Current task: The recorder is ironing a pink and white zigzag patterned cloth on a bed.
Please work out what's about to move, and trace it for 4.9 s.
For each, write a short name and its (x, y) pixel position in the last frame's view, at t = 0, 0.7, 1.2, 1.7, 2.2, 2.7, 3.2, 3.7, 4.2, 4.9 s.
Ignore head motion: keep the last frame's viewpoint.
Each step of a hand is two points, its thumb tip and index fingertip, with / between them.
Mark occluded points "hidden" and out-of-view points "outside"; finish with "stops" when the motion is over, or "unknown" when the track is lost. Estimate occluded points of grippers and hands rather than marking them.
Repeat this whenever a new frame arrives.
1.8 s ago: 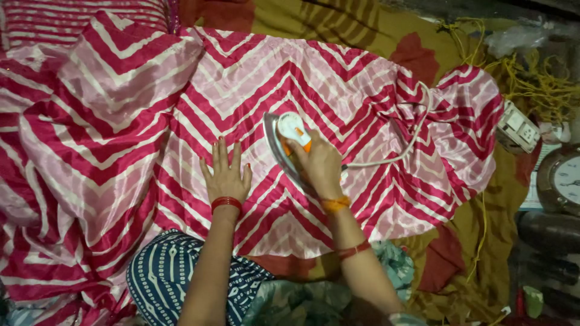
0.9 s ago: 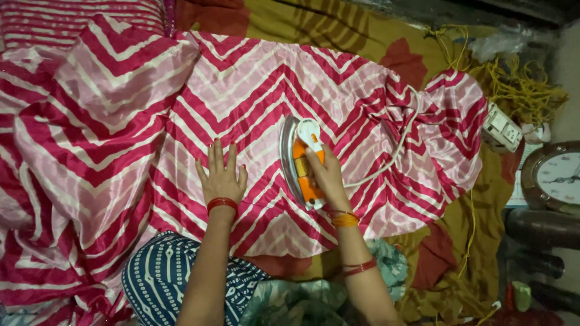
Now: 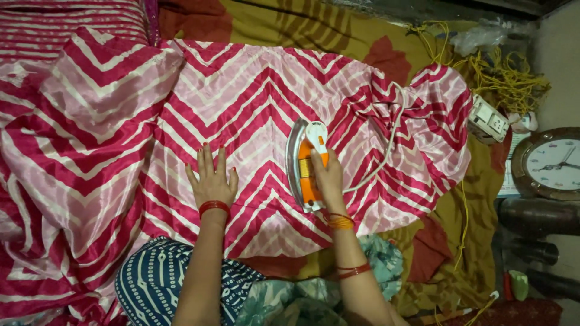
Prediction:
orange and white iron: (309, 166) (330, 128) (339, 159) (353, 130) (315, 163) (304, 129) (285, 162) (280, 128) (265, 159) (266, 133)
right hand: (314, 151)/(314, 155) (338, 109)/(337, 115) (347, 143)/(347, 149) (360, 113)/(370, 117) (317, 153)/(330, 151) (303, 116)/(319, 118) (282, 154)/(301, 147) (278, 116)/(298, 118) (260, 154)/(277, 140) (261, 123)/(283, 120)

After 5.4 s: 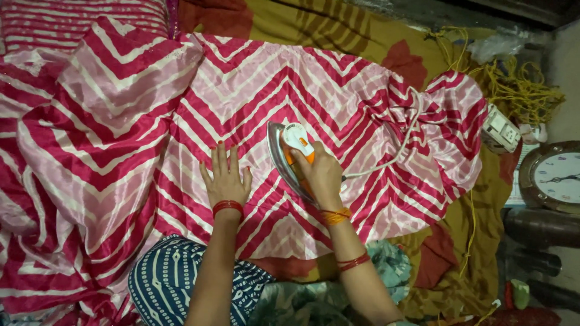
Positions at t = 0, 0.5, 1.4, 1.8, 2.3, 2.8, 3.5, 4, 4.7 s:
orange and white iron: (294, 160) (300, 124) (314, 140) (323, 148) (341, 147) (355, 157) (367, 143) (345, 165) (346, 143)
right hand: (293, 150)/(312, 150) (299, 109)/(319, 110) (313, 127)/(332, 129) (322, 135)/(342, 135) (343, 133)/(361, 136) (359, 141)/(375, 147) (373, 126)/(385, 130) (347, 156)/(365, 157) (348, 128)/(364, 131)

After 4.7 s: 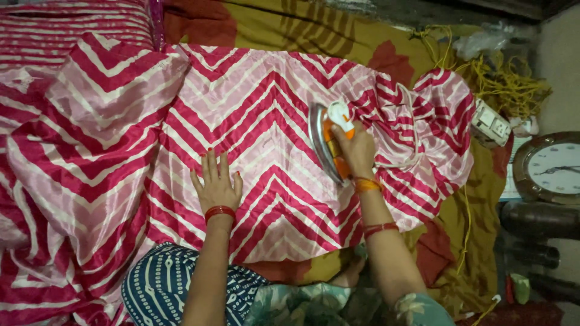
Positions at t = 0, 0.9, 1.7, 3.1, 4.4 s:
orange and white iron: (332, 142) (297, 129) (279, 178) (249, 148) (292, 147)
left hand: (235, 173)/(221, 152) (237, 174)/(223, 153) (219, 176)/(202, 155) stops
right hand: (333, 128)/(349, 130) (296, 116)/(316, 116) (276, 183)/(288, 167) (243, 146)/(260, 134) (289, 132)/(309, 132)

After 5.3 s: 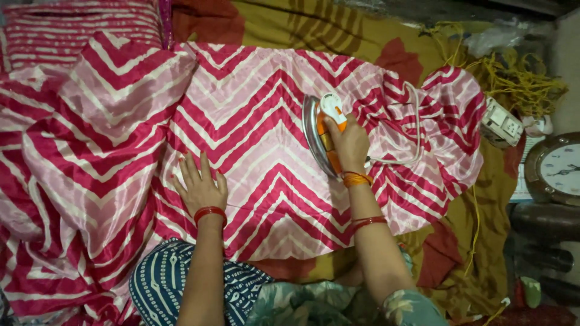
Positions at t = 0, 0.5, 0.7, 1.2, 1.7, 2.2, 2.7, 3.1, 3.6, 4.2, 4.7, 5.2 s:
orange and white iron: (325, 135) (338, 161) (348, 146) (360, 145) (360, 149) (339, 159) (319, 162) (312, 158) (291, 175) (283, 172) (277, 171) (273, 180)
right hand: (326, 119)/(344, 124) (340, 147)/(358, 153) (350, 131)/(370, 134) (364, 127)/(377, 130) (363, 133)/(380, 137) (340, 144)/(353, 143) (319, 150)/(336, 152) (312, 146)/(329, 144) (289, 174)/(307, 164) (279, 171)/(295, 157) (273, 169)/(292, 158) (269, 182)/(282, 162)

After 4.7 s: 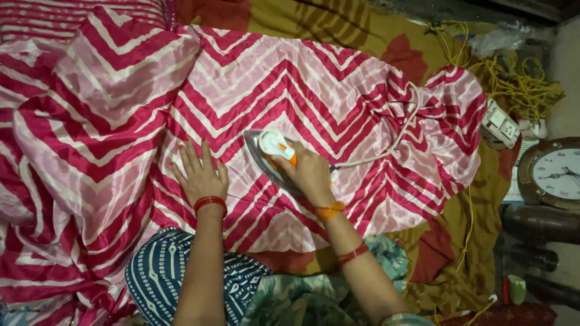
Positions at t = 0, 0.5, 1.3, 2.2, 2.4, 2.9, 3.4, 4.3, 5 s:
orange and white iron: (276, 159) (272, 168) (256, 155) (288, 133) (292, 148) (299, 141) (306, 151) (328, 137) (353, 140)
right hand: (272, 158)/(292, 148) (268, 170)/(283, 151) (249, 154)/(262, 137) (286, 119)/(306, 122) (290, 136)/(311, 139) (298, 128)/(319, 126) (305, 138)/(324, 140) (329, 121)/(345, 125) (357, 122)/(372, 130)

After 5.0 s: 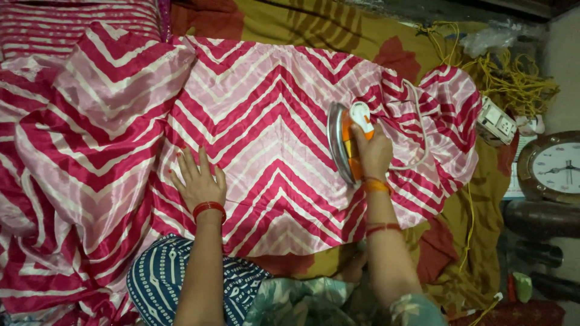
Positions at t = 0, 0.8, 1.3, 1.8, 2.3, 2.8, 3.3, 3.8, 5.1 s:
orange and white iron: (350, 143) (351, 168) (322, 194) (296, 206) (288, 150) (290, 118) (302, 211) (308, 232) (322, 234)
pink and white zigzag cloth: (226, 146) (226, 146) (226, 146) (226, 146) (226, 146) (226, 146) (226, 146) (226, 209) (212, 187)
left hand: (217, 167)/(200, 148) (218, 169)/(202, 150) (240, 185)/(221, 164) (232, 196)/(214, 174) (223, 200)/(199, 183) (218, 191)/(193, 172) (220, 248)/(200, 229) (254, 287)/(246, 283) (208, 244)/(198, 241)
right hand: (353, 126)/(368, 133) (353, 154)/(370, 158) (320, 193)/(332, 180) (294, 208)/(302, 188) (286, 151)/(296, 133) (286, 110)/(301, 96) (301, 212)/(308, 191) (306, 230)/(318, 216) (330, 245)/(332, 225)

